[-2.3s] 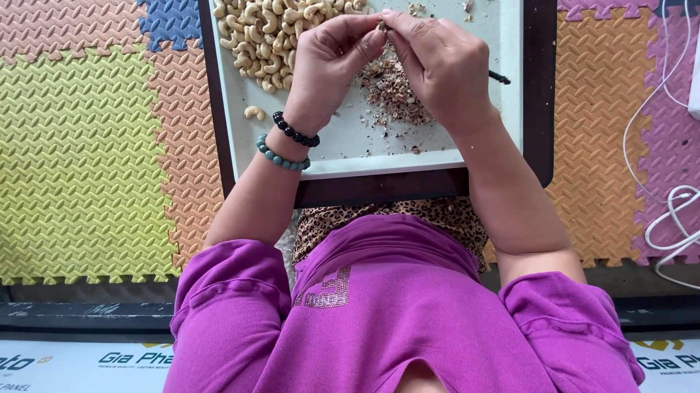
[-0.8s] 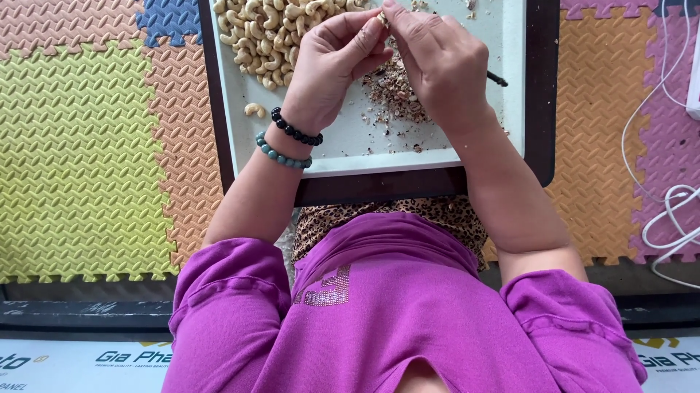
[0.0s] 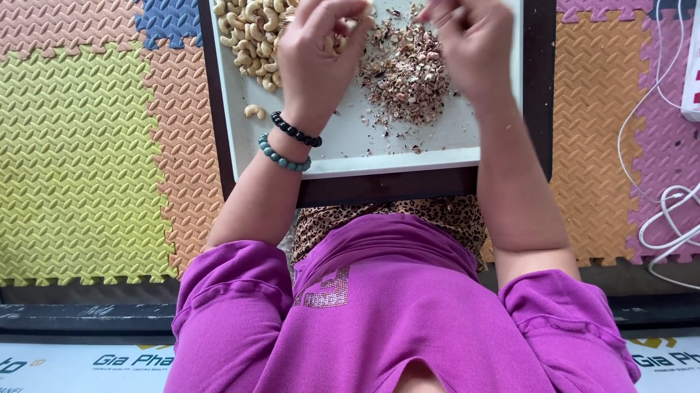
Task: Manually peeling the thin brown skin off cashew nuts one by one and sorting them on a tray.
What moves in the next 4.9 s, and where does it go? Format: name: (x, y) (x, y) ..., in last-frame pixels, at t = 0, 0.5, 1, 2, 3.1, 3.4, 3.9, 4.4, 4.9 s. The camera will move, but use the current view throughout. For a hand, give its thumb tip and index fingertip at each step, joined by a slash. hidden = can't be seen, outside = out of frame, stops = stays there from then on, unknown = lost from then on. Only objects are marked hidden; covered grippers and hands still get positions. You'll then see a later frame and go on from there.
small black-handled peeling knife: (459, 13) (566, 34) (459, 14) (432, 49) (436, 45) (437, 47) (440, 39) (435, 53) (433, 52)
cashew nut: hidden hidden (413, 23) (384, 18) (390, 26) (385, 17) (383, 13) (385, 21) (383, 19)
left hand: (366, 21)/(362, 5) (341, 18)/outside (399, 48)/(398, 9) (374, 30)/(379, 10) (376, 36)/(385, 16) (371, 29)/(378, 7) (378, 31)/(378, 6) (381, 34)/(379, 14) (380, 35)/(379, 14)
right hand: (440, 2)/(439, 14) outside (421, 18)/(432, 13) (391, 39)/(390, 2) (394, 33)/(394, 17) (392, 39)/(392, 6) (400, 23)/(400, 1) (395, 27)/(388, 9) (394, 26)/(389, 6)

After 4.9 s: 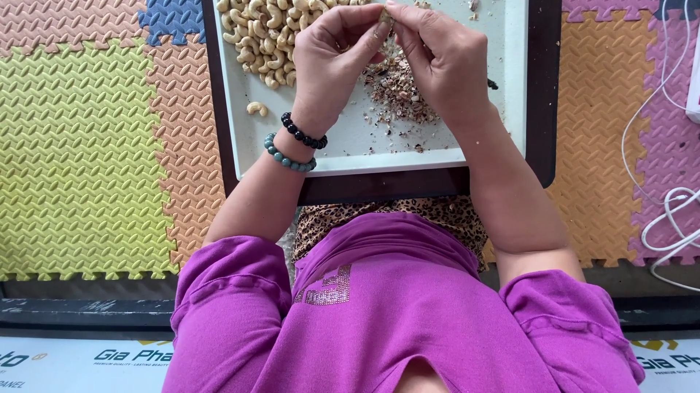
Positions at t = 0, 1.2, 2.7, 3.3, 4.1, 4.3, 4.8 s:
small black-handled peeling knife: (435, 50) (481, 0) (434, 47) stops
left hand: (382, 33)/(381, 12) (399, 43)/(402, 6) (373, 26)/(381, 4) (372, 28)/(382, 6) (377, 28)/(383, 7) (380, 31)/(386, 11) (383, 32)/(385, 9)
right hand: (397, 25)/(391, 4) (418, 5)/outside (397, 19)/outside (392, 29)/(393, 2) (392, 29)/outside (394, 20)/(390, 1) (395, 27)/(391, 3)

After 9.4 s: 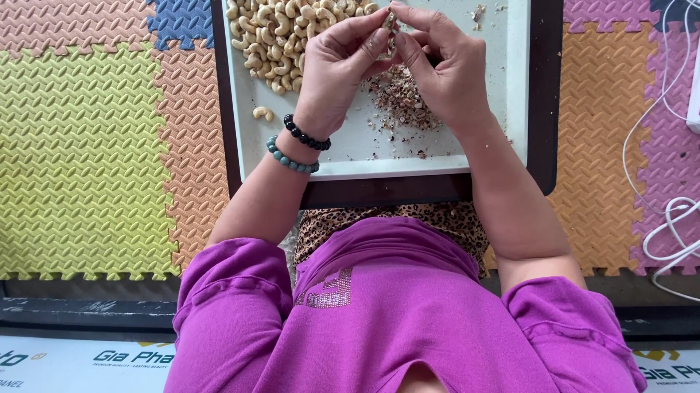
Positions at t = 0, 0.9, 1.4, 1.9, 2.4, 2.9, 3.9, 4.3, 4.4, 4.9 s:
right hand: (392, 42)/(394, 7) (393, 40)/(397, 5) (402, 32)/(401, 5) (392, 42)/(395, 7) (398, 34)/(396, 17) (394, 46)/(395, 13) (395, 44)/(391, 27) (405, 30)/(404, 8) (404, 34)/outside (390, 46)/(394, 10)

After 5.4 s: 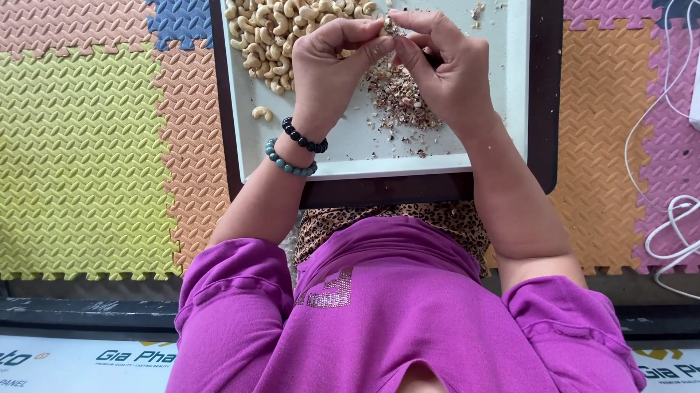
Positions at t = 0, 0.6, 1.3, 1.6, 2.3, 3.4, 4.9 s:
small black-handled peeling knife: (433, 59) (442, 44) (470, 17) (480, 9) (526, 42) (434, 47) (435, 57)
left hand: (387, 47)/(379, 27) (389, 47)/(382, 28) (380, 30)/(378, 25) (326, 21)/(326, 6) (341, 39)/(361, 6) (386, 31)/(377, 5) (379, 40)/(385, 24)
right hand: (389, 49)/(393, 17) (405, 34)/(402, 11) (421, 18)/outside outside/(466, 1) (433, 11)/(450, 14) (398, 45)/(403, 12) (393, 43)/(400, 7)

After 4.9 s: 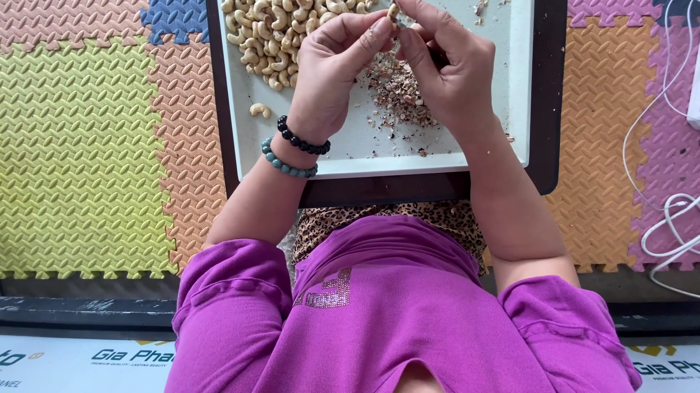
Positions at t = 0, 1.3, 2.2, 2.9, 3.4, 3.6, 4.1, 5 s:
cashew nut: hidden hidden (387, 10) (392, 34) (391, 18) (392, 21) (394, 25) (393, 17)
left hand: (380, 35)/(386, 19) (389, 35)/(389, 2) (375, 29)/(384, 0) (378, 37)/(390, 25) (378, 34)/(387, 7) stops
right hand: (394, 38)/(401, 1) outside (407, 40)/outside (399, 47)/(399, 16) (399, 44)/(400, 6) (398, 43)/(402, 4) (408, 29)/(402, 4) (400, 44)/(404, 6)

